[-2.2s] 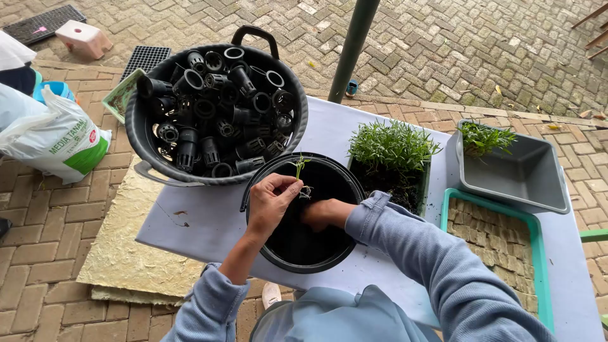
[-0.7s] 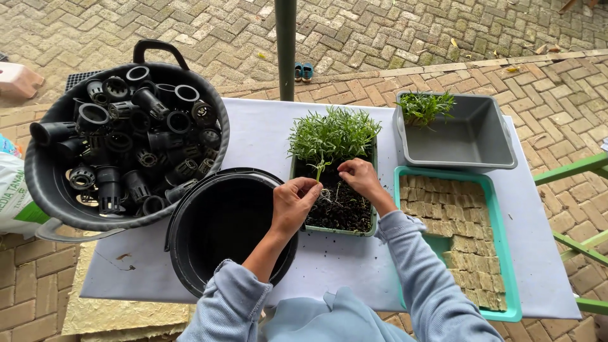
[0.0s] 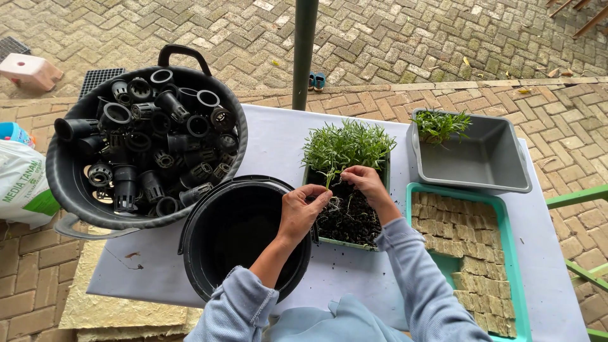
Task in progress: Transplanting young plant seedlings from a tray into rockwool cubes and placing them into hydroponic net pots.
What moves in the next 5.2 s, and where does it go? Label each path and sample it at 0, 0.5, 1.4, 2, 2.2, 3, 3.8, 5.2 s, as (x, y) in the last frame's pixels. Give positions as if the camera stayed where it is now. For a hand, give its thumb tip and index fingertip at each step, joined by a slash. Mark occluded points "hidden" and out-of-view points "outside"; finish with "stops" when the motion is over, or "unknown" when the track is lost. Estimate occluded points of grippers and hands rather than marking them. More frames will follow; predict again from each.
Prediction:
bunch of green seedlings with white roots: (329, 185) (338, 187) (329, 184) (319, 180) (319, 180) (322, 180) (324, 182) (347, 194)
left hand: (330, 193)/(330, 193) (339, 197)/(338, 195) (331, 193)/(333, 192) (323, 186)/(323, 188) (324, 187)/(323, 188) (325, 188)/(326, 190) (328, 188)/(327, 188) (343, 200)/(346, 197)
right hand: (343, 174)/(343, 174) (353, 196)/(349, 194) (358, 185)/(353, 180) (329, 171)/(333, 164) (330, 167)/(334, 163) (349, 181)/(349, 179) (361, 194)/(363, 191) (355, 198)/(351, 186)

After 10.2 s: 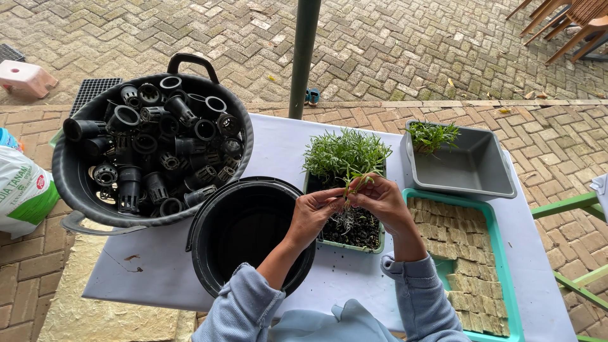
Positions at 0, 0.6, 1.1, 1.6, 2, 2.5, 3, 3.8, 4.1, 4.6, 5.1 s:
left hand: (341, 202)/(345, 190) (342, 203)/(346, 190) (343, 204)/(347, 189) (343, 202)/(347, 189) (342, 202)/(346, 189) (344, 204)/(348, 189) (343, 204)/(347, 188) (343, 204)/(346, 188) (341, 204)/(345, 188) (339, 203)/(345, 206) (341, 207)/(349, 211)

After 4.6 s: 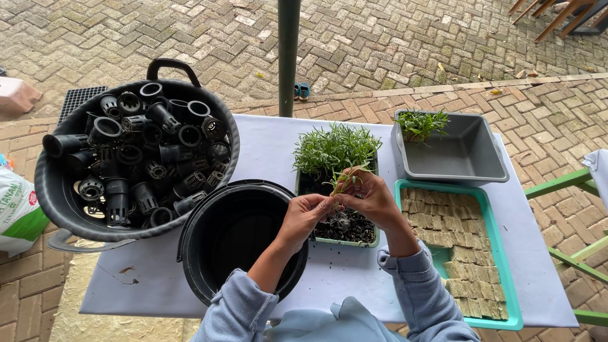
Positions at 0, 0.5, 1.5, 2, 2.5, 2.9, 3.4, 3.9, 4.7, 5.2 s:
bunch of green seedlings with white roots: (337, 192) (337, 194) (304, 180) (304, 178) (306, 179) (309, 179) (310, 179) (314, 181) (327, 188) (329, 188)
left hand: (331, 201)/(337, 204) (332, 205)/(340, 209) (301, 183)/(312, 187) (304, 182)/(314, 188) (307, 184)/(317, 190) (310, 184)/(320, 189) (310, 183)/(320, 189) (314, 186)/(326, 189) (326, 195)/(334, 195) (329, 197)/(334, 193)
right hand: (339, 197)/(341, 177) (341, 197)/(335, 175) (324, 182)/(323, 177) (316, 174)/(317, 172) (341, 167)/(339, 166) (348, 191)/(350, 189) (345, 217)/(346, 212) (353, 200)/(355, 195) (338, 188)/(334, 184) (335, 190)/(332, 189)

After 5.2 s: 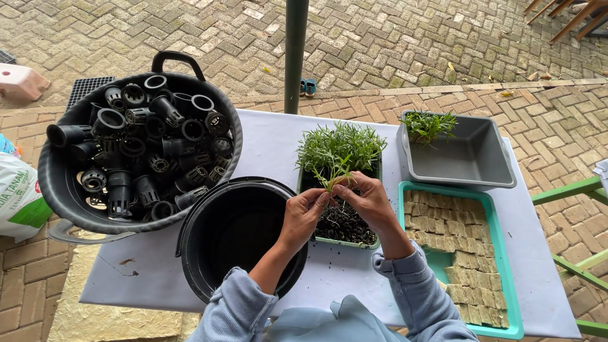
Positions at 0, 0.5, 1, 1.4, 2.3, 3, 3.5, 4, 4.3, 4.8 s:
bunch of green seedlings with white roots: (330, 187) (331, 188) (330, 188) (330, 188) (332, 190) (314, 178) stops
left hand: (329, 196)/(335, 192) (331, 195)/(337, 193) (329, 196)/(336, 193) (329, 196)/(335, 191) (330, 200)/(336, 202) (315, 183)/(324, 184) stops
right hand: (335, 189)/(332, 188) (339, 189)/(334, 185) (340, 188)/(334, 185) (339, 190)/(333, 186) (363, 179)/(356, 168) (339, 165)/(339, 159) (336, 167)/(339, 162) (316, 170)/(320, 166) (325, 166)/(328, 164) (350, 178)/(348, 176)

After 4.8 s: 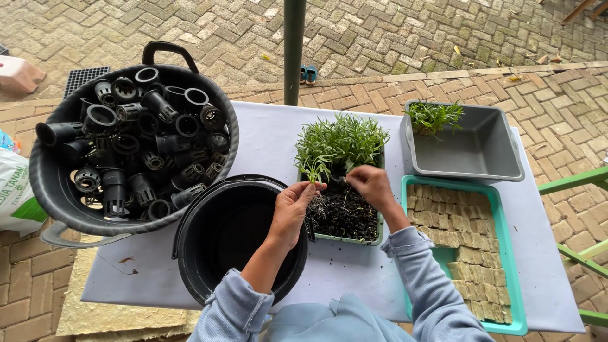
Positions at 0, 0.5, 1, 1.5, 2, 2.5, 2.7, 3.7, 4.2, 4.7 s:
bunch of green seedlings with white roots: (313, 180) (315, 180) (316, 180) (322, 183) (327, 186) (324, 183) (326, 184) (263, 207) (265, 214) (254, 197)
left hand: (313, 185)/(323, 185) (316, 186)/(326, 187) (317, 186)/(327, 189) (323, 190)/(332, 190) (328, 193)/(337, 192) (325, 189)/(335, 192) (327, 190)/(338, 192) (258, 237)/(256, 209) (271, 265)/(272, 260) (284, 261)/(278, 249)
right hand: (350, 176)/(348, 174) (353, 209)/(354, 207) (366, 201)/(364, 199) (349, 197)/(345, 191) (332, 191)/(330, 184) (365, 183)/(365, 178) (361, 188)/(361, 184) (265, 213)/(261, 205) (280, 212)/(274, 208) (254, 204)/(254, 198)

